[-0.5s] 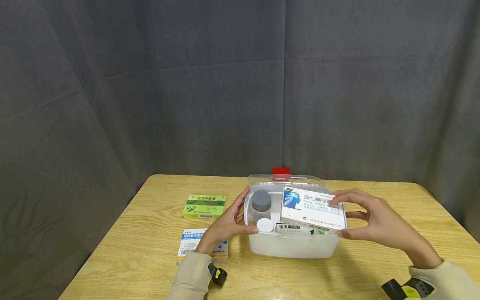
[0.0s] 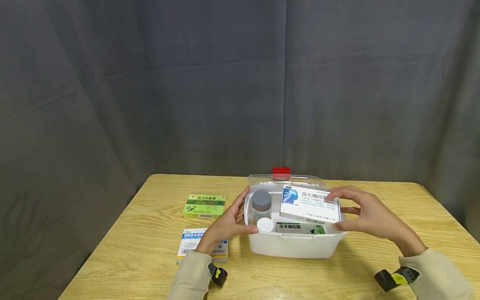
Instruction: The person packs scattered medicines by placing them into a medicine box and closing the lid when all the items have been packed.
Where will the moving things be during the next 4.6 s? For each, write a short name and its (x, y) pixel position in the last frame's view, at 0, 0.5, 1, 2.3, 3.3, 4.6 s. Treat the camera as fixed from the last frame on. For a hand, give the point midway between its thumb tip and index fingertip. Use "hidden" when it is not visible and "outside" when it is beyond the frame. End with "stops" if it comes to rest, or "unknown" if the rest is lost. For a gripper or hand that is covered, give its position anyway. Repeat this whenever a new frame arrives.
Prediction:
white medicine carton with blue head picture: (311, 205) (306, 209) (302, 214) (298, 220) (299, 222) hidden
right hand: (326, 210) (321, 212) (316, 216) (310, 218) (306, 218) unknown

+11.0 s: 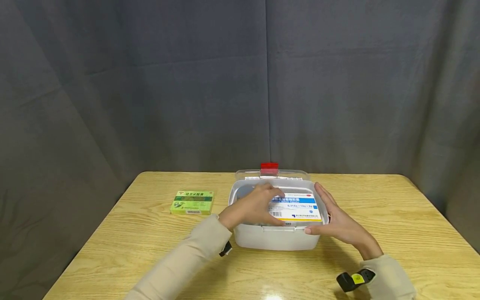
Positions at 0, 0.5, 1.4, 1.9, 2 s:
left hand: (283, 208) (283, 210) (279, 210) (279, 194) unknown

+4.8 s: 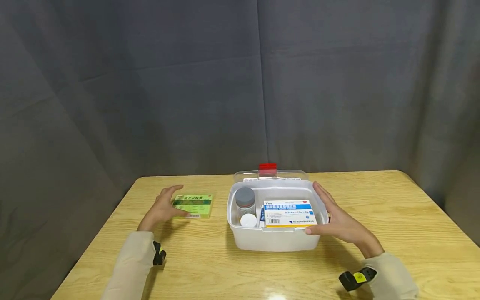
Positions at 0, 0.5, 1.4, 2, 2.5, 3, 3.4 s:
green medicine carton: (192, 205) (192, 205) (193, 206) (195, 200) (194, 194) (197, 184) (201, 179)
left hand: (191, 196) (192, 201) (193, 203) (192, 201) (190, 195) (192, 187) (196, 184)

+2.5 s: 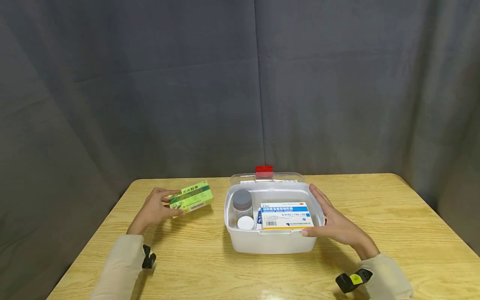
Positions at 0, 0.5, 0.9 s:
green medicine carton: (191, 197) (194, 186) (198, 182)
left hand: (187, 198) (189, 189) (193, 186)

